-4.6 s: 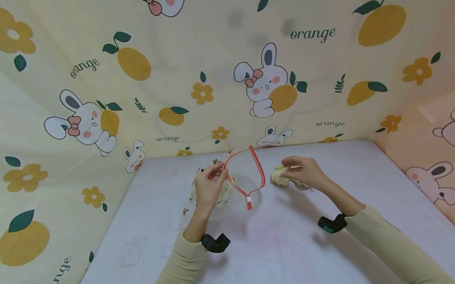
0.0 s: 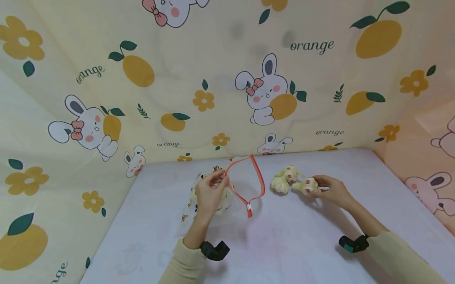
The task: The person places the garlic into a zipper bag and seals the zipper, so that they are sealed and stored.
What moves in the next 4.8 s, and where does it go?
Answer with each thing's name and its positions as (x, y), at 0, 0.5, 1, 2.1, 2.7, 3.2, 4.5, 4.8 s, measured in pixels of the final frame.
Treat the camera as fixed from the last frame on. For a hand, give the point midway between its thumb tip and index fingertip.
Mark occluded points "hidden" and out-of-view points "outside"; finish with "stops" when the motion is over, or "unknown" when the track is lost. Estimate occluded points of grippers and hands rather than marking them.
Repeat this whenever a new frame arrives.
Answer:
garlic bulb with purple marks: (308, 186) (308, 183) (308, 181) (300, 176) (294, 173) (290, 171) (277, 168) (275, 167)
right hand: (315, 186) (314, 183) (314, 181) (306, 176) (300, 173) (296, 171) (284, 169) (282, 168)

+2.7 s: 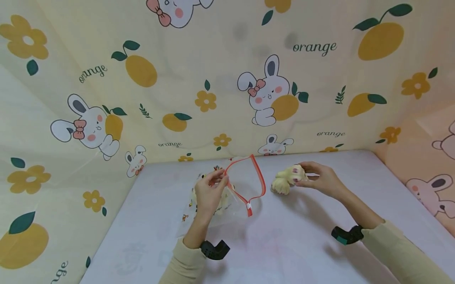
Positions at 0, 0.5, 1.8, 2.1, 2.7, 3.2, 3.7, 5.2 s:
garlic bulb with purple marks: (296, 174) (292, 171) (278, 169) (276, 168) (269, 171) (264, 173) (257, 176) (241, 182)
left hand: (231, 173) (231, 173) (230, 173) (230, 172) (228, 171) (227, 171) (226, 170) (223, 168)
right hand: (301, 174) (298, 172) (285, 170) (283, 169) (276, 172) (271, 174) (265, 176) (248, 182)

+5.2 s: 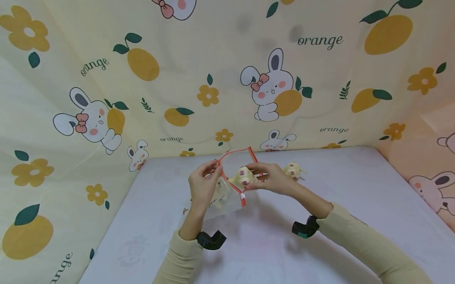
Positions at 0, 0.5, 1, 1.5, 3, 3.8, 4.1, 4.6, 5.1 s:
garlic bulb with purple marks: (243, 177) (238, 187) stops
right hand: (250, 177) (254, 178) (262, 178) (271, 174) (287, 168) (291, 169) (290, 170) stops

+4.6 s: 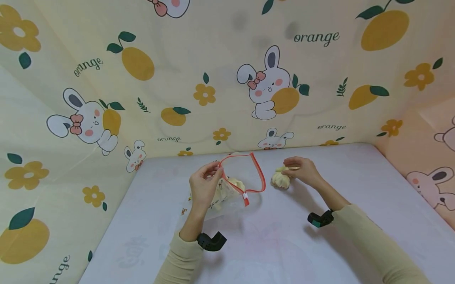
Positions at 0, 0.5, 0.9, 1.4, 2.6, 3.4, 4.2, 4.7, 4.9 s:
ribbed cream garlic bulb: (281, 180) (281, 180) (280, 180) (279, 181) (277, 181) (280, 175) (279, 172) stops

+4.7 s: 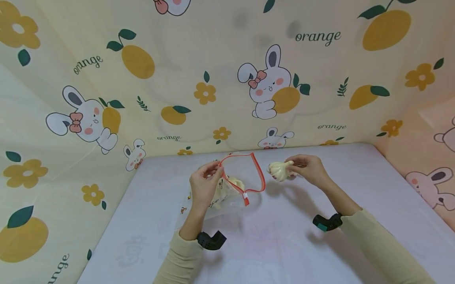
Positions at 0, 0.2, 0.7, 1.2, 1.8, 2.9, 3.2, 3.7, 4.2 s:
ribbed cream garlic bulb: (279, 170) (278, 170) (277, 168) (275, 168) (269, 170) (253, 177) (250, 178) (243, 179) (238, 182)
right hand: (291, 165) (290, 164) (289, 162) (287, 162) (281, 164) (265, 170) (261, 171) (254, 174) (248, 177)

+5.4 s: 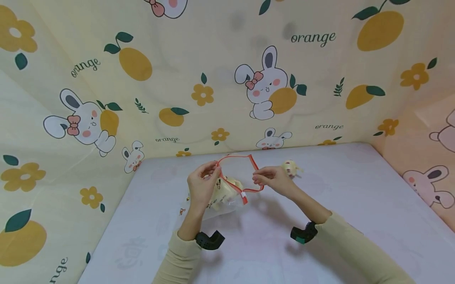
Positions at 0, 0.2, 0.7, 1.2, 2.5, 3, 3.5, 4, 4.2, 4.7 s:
right hand: (259, 176) (263, 174) (274, 167) (286, 161) (295, 161) (295, 163) (293, 165) stops

